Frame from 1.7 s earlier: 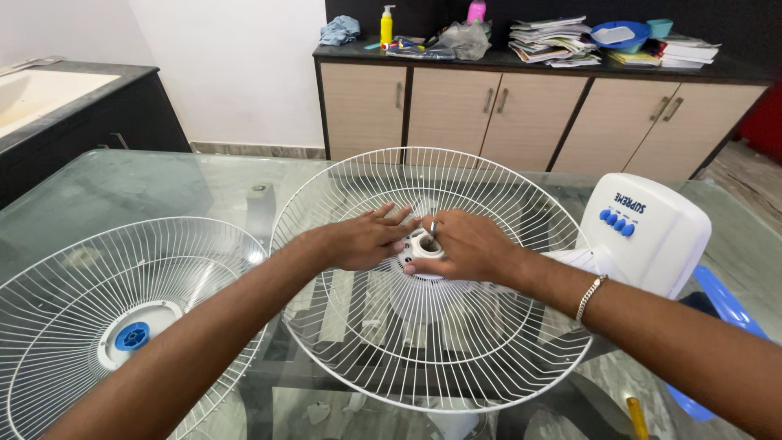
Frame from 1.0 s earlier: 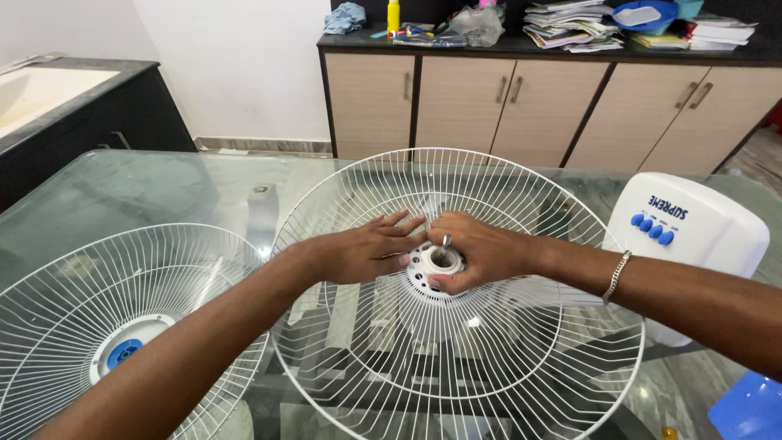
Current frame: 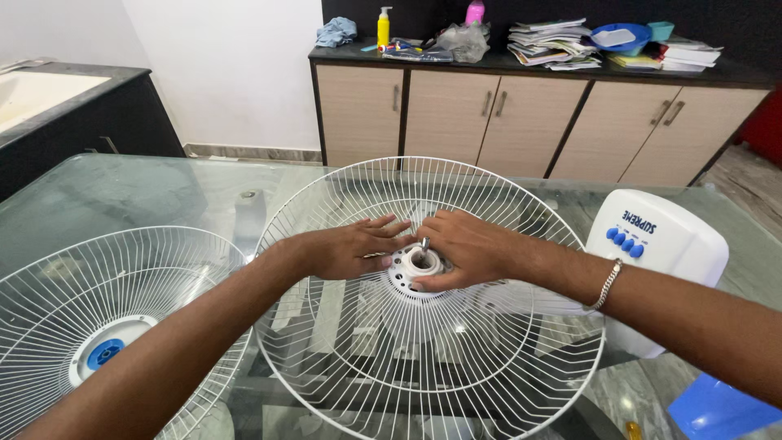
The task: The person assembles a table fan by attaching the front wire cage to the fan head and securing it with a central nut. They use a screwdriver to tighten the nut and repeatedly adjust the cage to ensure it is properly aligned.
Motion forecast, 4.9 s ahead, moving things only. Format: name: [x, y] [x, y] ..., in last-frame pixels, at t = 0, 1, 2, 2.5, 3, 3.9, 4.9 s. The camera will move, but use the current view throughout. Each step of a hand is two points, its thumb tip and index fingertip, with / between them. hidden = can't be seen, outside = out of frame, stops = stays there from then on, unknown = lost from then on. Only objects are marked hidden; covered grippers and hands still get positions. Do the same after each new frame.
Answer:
white table fan body with blue buttons: [621, 262] [626, 246] [615, 261] [613, 260] [614, 263] [632, 260] [635, 265]
left hand: [394, 268]/[413, 240] [399, 267]/[414, 245] [438, 290]/[403, 272] [440, 296]/[384, 267] [445, 292]/[389, 273] [454, 279]/[399, 272] [452, 278]/[397, 282]
right hand: [419, 286]/[433, 256] [430, 291]/[422, 259] [455, 290]/[447, 230] [449, 283]/[444, 229] [455, 268]/[450, 227] [522, 214]/[514, 221] [528, 221]/[523, 232]

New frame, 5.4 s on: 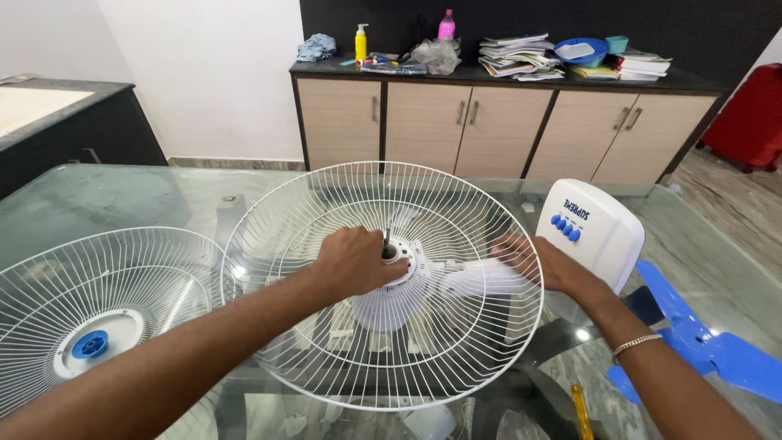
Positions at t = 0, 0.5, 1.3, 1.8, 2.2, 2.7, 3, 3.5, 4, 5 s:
white table fan body with blue buttons: [568, 247] [576, 265] [573, 268] [579, 261] [579, 303] [581, 272] [584, 273] [580, 298] [585, 301] [578, 270]
left hand: [406, 263]/[368, 270] [404, 262]/[362, 275] [410, 255]/[361, 269] [413, 262]/[355, 268] [367, 259]/[327, 226] [309, 227]/[259, 209] [309, 223]/[268, 208] [307, 217]/[269, 206] [310, 221]/[272, 205] [309, 240]/[256, 199]
right hand: [498, 255]/[498, 250] [493, 290]/[490, 260] [508, 289]/[474, 291] [500, 289]/[504, 264] [500, 214]/[496, 204] [373, 273]/[403, 243] [375, 265]/[407, 251] [382, 267]/[397, 247] [383, 265]/[401, 238] [379, 268]/[401, 257]

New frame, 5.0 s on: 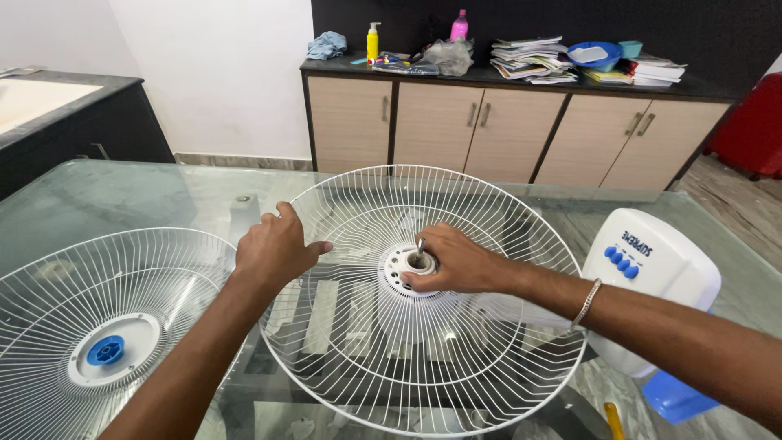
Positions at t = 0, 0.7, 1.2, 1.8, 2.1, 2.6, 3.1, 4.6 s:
white wire rear fan cage: [420, 299] [421, 297] [418, 309] [415, 317] [419, 315] [419, 268] [414, 306] [426, 300]
white table fan body with blue buttons: [617, 290] [624, 322] [635, 323] [633, 324] [631, 327] [633, 327] [626, 312] [626, 312]
white plastic lock nut: [418, 262] [418, 263] [422, 282] [420, 293] [419, 291] [418, 288] [414, 277] [414, 275]
left hand: [331, 249]/[277, 205] [279, 245]/[274, 226] [267, 268]/[263, 228] [296, 273]/[253, 239] [384, 294]/[362, 253] [385, 301]/[366, 260] [384, 301]/[364, 260] [427, 302]/[411, 254]
right hand: [404, 280]/[425, 269] [426, 288]/[417, 254] [426, 315]/[417, 264] [421, 325]/[423, 271] [413, 315]/[442, 281] [398, 304]/[430, 277] [433, 291]/[397, 264] [431, 340]/[453, 283]

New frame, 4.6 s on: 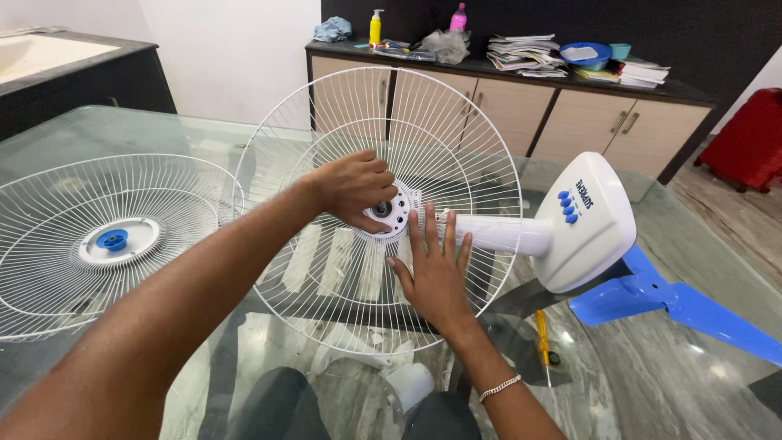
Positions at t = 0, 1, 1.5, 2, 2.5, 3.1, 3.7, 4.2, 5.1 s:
white wire rear fan cage: [389, 224] [389, 224] [377, 217] [382, 226] [380, 191] stops
left hand: [390, 229]/[381, 188] [381, 233]/[392, 191] [393, 216]/[364, 204] [379, 233]/[374, 192] [400, 223]/[359, 209] [396, 226]/[372, 196] [395, 230]/[369, 188] [400, 220]/[363, 207] [398, 219]/[362, 201]
right hand: [390, 258]/[413, 211] [390, 257]/[412, 212] [380, 266]/[403, 211] [408, 242]/[428, 190] [407, 240]/[424, 192] [407, 246]/[425, 195] [405, 247]/[425, 197] [402, 255]/[423, 199] [395, 269]/[419, 208]

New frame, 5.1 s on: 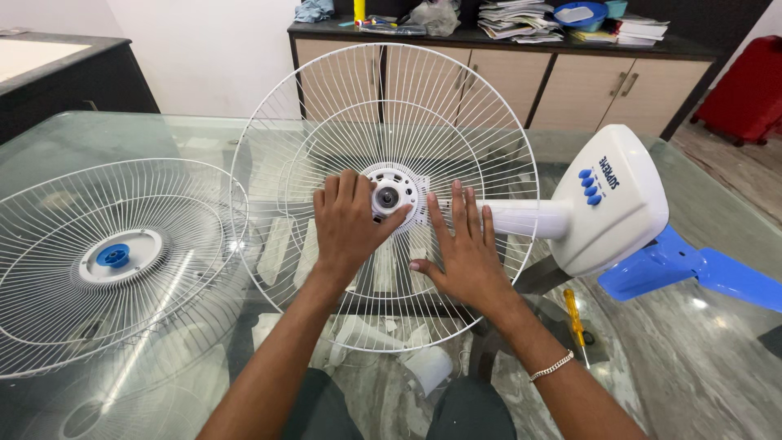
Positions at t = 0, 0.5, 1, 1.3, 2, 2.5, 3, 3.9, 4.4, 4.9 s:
white wire rear fan cage: [387, 182] [386, 181] [392, 183] [387, 180] [392, 209] [388, 213] [390, 211] [390, 210] [391, 211] [388, 185]
left hand: [409, 209]/[369, 194] [397, 215]/[366, 194] [399, 221]/[387, 178] [412, 200]/[367, 193] [388, 221]/[379, 183] [404, 228]/[363, 192] [375, 222]/[397, 181] [400, 227]/[381, 173] [403, 223]/[378, 186] [408, 219]/[368, 188]
right hand: [409, 263]/[430, 196] [408, 263]/[430, 197] [409, 261]/[431, 195] [407, 263]/[430, 194] [401, 244]/[414, 182] [400, 245]/[415, 182] [399, 247]/[414, 183] [401, 247]/[415, 183] [401, 246]/[414, 183] [400, 253]/[413, 184]

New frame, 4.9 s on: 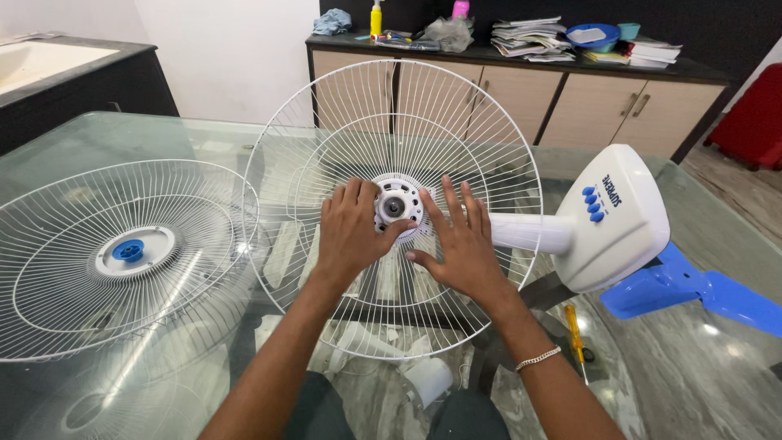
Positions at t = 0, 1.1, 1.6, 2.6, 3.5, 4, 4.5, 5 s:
white wire rear fan cage: [396, 193] [398, 217] [402, 218] [395, 192] [401, 193] [396, 196] [399, 193] [401, 191]
left hand: [414, 227]/[377, 196] [386, 226]/[374, 180] [389, 228]/[387, 192] [396, 264]/[360, 179] [395, 263]/[363, 180] [396, 267]/[361, 183] [397, 265]/[360, 182] [395, 257]/[359, 182]
right hand: [404, 259]/[420, 194] [442, 234]/[462, 178] [443, 235]/[464, 178] [380, 229]/[411, 194] [391, 239]/[425, 203] [386, 232]/[399, 194] [392, 234]/[417, 197] [372, 225]/[411, 200]

